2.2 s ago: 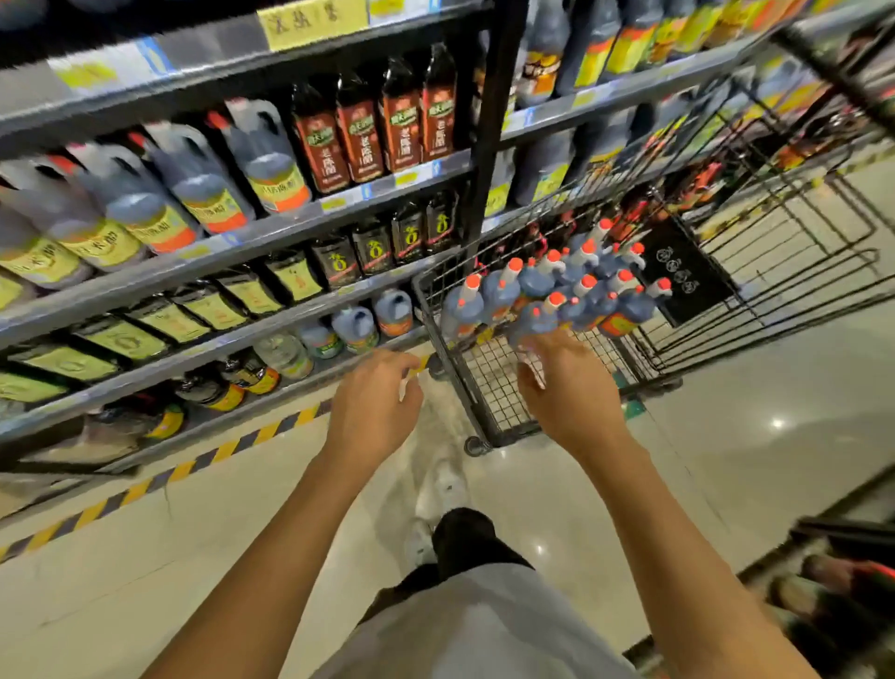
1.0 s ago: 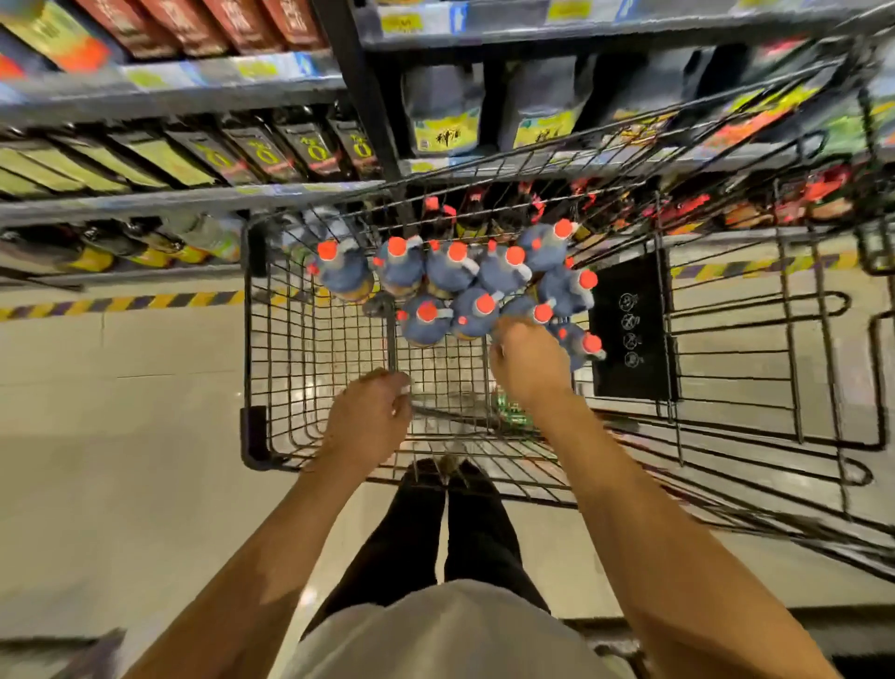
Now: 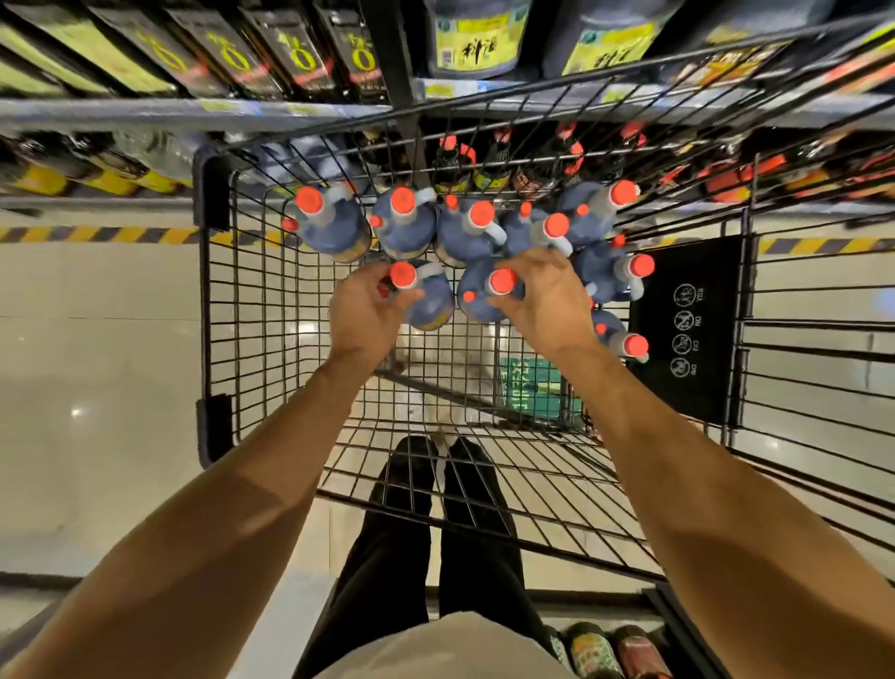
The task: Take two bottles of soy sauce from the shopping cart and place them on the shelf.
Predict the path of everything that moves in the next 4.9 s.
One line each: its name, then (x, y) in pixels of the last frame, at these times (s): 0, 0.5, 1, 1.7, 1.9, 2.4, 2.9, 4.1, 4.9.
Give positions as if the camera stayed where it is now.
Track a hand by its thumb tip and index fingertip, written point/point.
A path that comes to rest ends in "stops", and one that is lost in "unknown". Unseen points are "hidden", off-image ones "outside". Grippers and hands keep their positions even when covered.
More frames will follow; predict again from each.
dark soy sauce jug with red cap: (424, 294) (345, 286) hidden hidden hidden hidden hidden hidden hidden
dark soy sauce jug with red cap: (488, 290) (495, 265) hidden hidden hidden hidden hidden hidden hidden
left hand: (420, 290)/(412, 278) (279, 236)/(270, 232) unknown
right hand: (499, 294)/(504, 278) (522, 204)/(544, 185) unknown

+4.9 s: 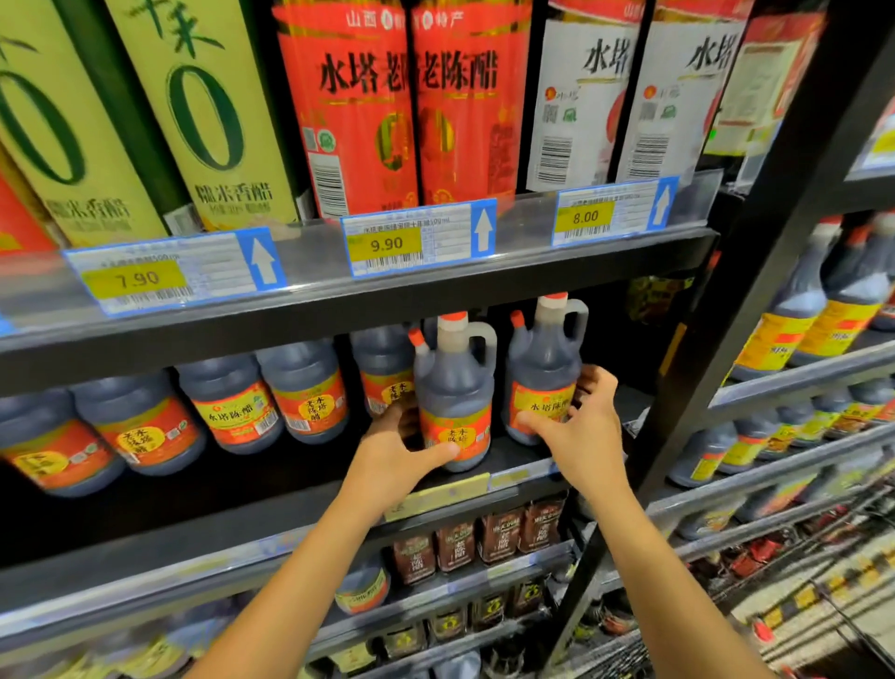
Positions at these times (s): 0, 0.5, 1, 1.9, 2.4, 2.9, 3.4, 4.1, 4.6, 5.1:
dark soy sauce jug with red cap: (454, 396) (455, 394) (454, 393) (468, 391) (468, 384) stops
dark soy sauce jug with red cap: (543, 374) (525, 347) (528, 339) stops
left hand: (458, 443)/(429, 404) (456, 442)/(426, 406) (443, 454)/(418, 415) (415, 525)/(397, 470) (410, 525)/(396, 475) outside outside outside outside outside
right hand: (522, 418)/(571, 373) (522, 374)/(549, 349) (515, 425)/(519, 386) (470, 441)/(490, 394) (476, 450)/(497, 410) outside/(503, 618) outside outside outside outside

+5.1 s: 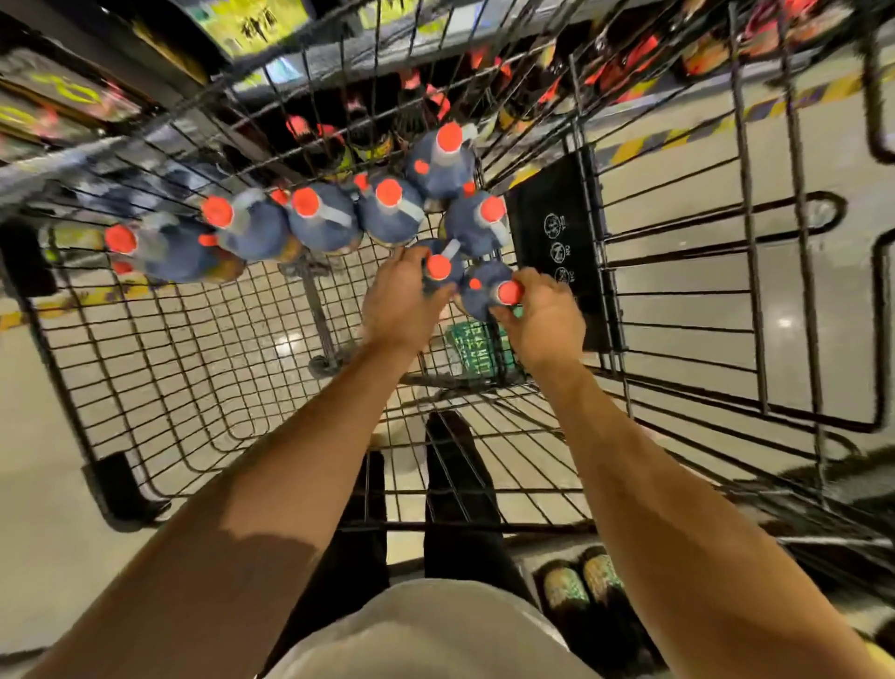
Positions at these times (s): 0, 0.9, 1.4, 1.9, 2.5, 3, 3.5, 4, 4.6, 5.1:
dark soy sauce jug with red cap: (439, 267) (264, 352) outside hidden hidden hidden hidden hidden hidden hidden
dark soy sauce jug with red cap: (488, 291) (434, 317) outside hidden hidden hidden hidden hidden hidden hidden
left hand: (455, 286)/(440, 251) (217, 347)/(197, 347) unknown
right hand: (496, 308)/(516, 285) (444, 312)/(464, 281) unknown

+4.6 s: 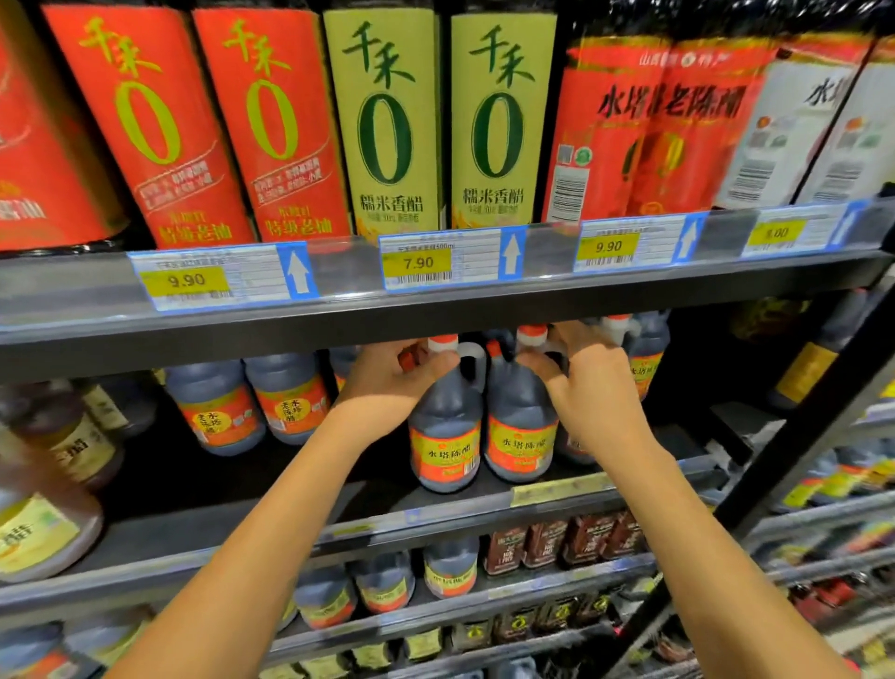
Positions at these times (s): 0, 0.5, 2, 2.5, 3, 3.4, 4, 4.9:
dark soy sauce jug with red cap: (446, 417) (445, 415) (434, 377) stops
dark soy sauce jug with red cap: (522, 410) (528, 390) stops
left hand: (447, 353)/(444, 355) (439, 431)/(415, 375) (428, 474)/(414, 450) (439, 612)/(435, 573) outside outside outside outside
right hand: (531, 353)/(544, 335) (544, 395)/(582, 360) (535, 455)/(543, 446) (576, 589)/(578, 542) outside outside outside outside

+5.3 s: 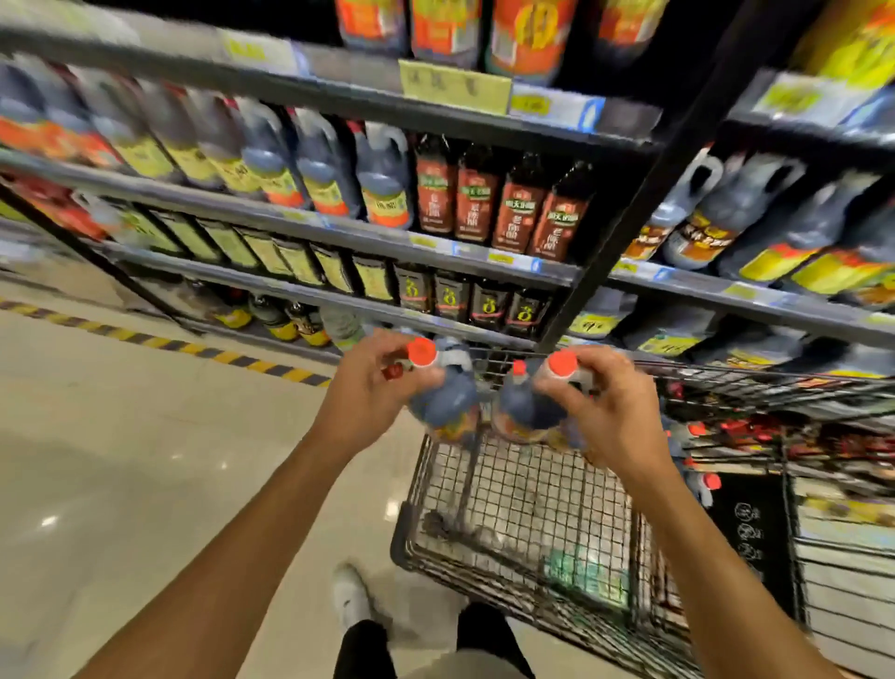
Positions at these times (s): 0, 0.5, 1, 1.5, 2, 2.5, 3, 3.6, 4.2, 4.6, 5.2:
dark soy sauce jug with red cap: (445, 393) outside outside outside outside outside outside outside outside outside outside
dark soy sauce jug with red cap: (530, 402) (214, 341) (0, 130) outside outside outside outside outside outside outside outside
left hand: (441, 373)/(435, 362) outside outside outside outside outside outside outside outside outside outside
right hand: (540, 377)/(553, 361) (222, 225)/(245, 194) outside outside outside outside outside outside outside outside outside/(291, 1)

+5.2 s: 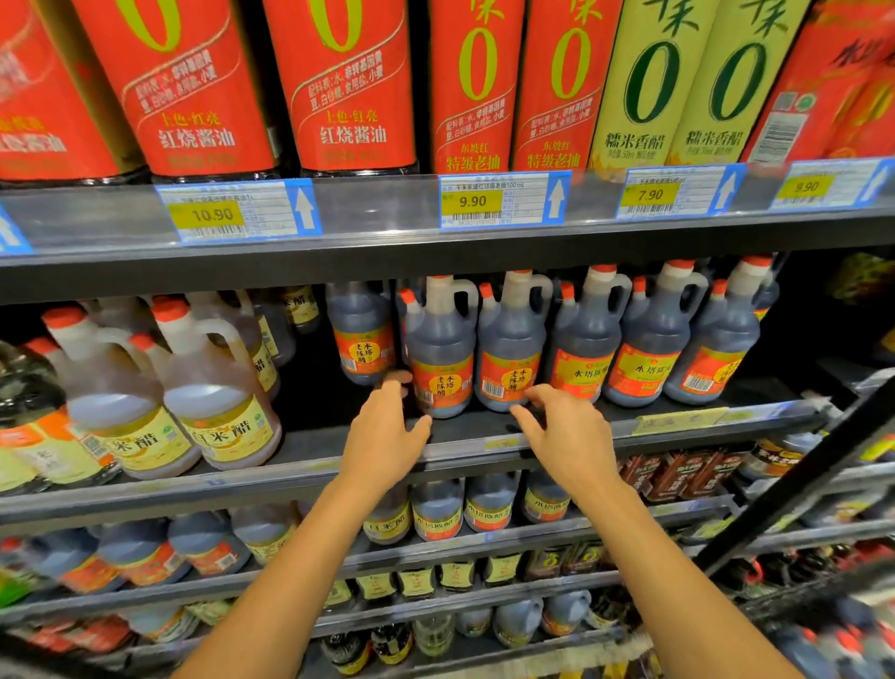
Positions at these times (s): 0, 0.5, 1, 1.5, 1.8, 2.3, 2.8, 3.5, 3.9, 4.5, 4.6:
dark soy sauce jug with red cap: hidden (800, 661) (800, 661) (800, 661) (800, 661) (800, 661) (800, 661) (818, 665) outside outside outside
dark soy sauce jug with red cap: hidden (860, 666) (860, 666) (860, 666) (860, 666) (860, 666) (860, 666) (882, 666) outside outside outside
left hand: (430, 417)/(407, 384) (518, 560)/(524, 539) outside outside outside outside outside/(845, 640) (859, 660)/(838, 650) outside outside outside
right hand: (514, 404)/(526, 395) (628, 573)/(632, 544) outside outside outside outside outside outside outside outside outside

